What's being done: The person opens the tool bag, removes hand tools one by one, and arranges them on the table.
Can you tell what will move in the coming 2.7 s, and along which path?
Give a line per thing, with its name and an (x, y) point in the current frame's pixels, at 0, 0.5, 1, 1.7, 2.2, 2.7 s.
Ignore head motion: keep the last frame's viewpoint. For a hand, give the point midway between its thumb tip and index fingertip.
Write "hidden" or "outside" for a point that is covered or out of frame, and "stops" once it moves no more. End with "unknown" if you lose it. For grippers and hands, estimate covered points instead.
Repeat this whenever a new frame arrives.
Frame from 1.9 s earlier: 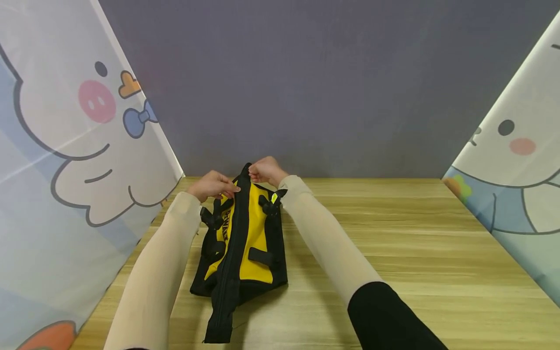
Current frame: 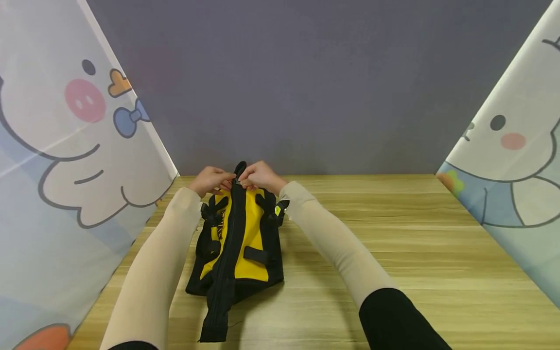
left hand: (230, 180) (227, 175) (225, 172) (221, 172) (218, 173) (216, 172)
right hand: (236, 183) (237, 188) (235, 193) (236, 211) (234, 225) (233, 241)

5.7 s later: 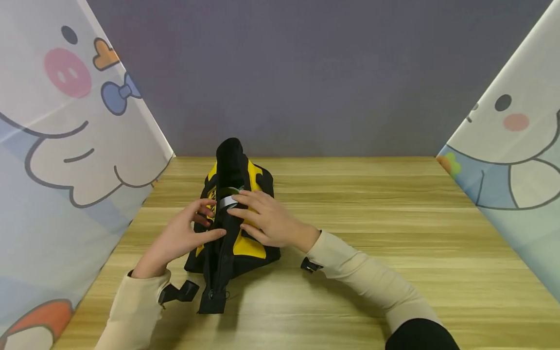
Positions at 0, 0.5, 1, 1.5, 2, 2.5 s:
left hand: (214, 218) (185, 218) (160, 224) (167, 226) (174, 227) (174, 228)
right hand: (232, 222) (255, 227) (276, 224) (267, 230) (254, 216) (234, 184)

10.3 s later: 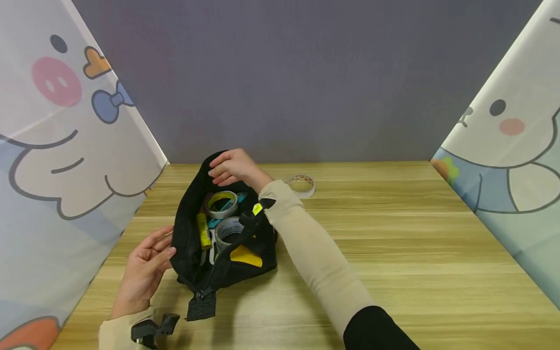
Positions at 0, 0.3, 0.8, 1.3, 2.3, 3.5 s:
wide clear tape roll: (230, 233) (230, 233) (230, 233) (230, 234) (215, 219) (248, 177)
right hand: (205, 171) (203, 195) (217, 220) (224, 223) (215, 206) (253, 162)

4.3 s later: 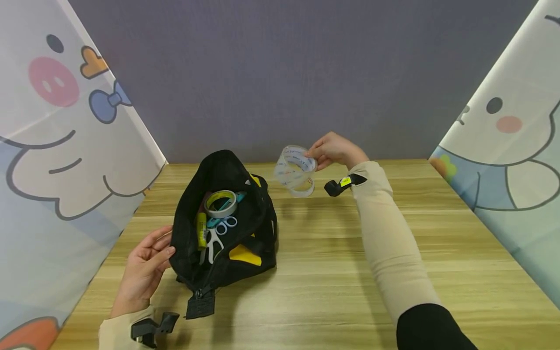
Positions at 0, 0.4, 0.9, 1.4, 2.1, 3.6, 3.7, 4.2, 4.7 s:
wide clear tape roll: (295, 167) (308, 170) (320, 173) (330, 178) stops
right hand: (306, 156) (321, 162) (333, 168) (345, 174) (345, 174) (255, 157) (247, 157) (208, 168) (204, 182)

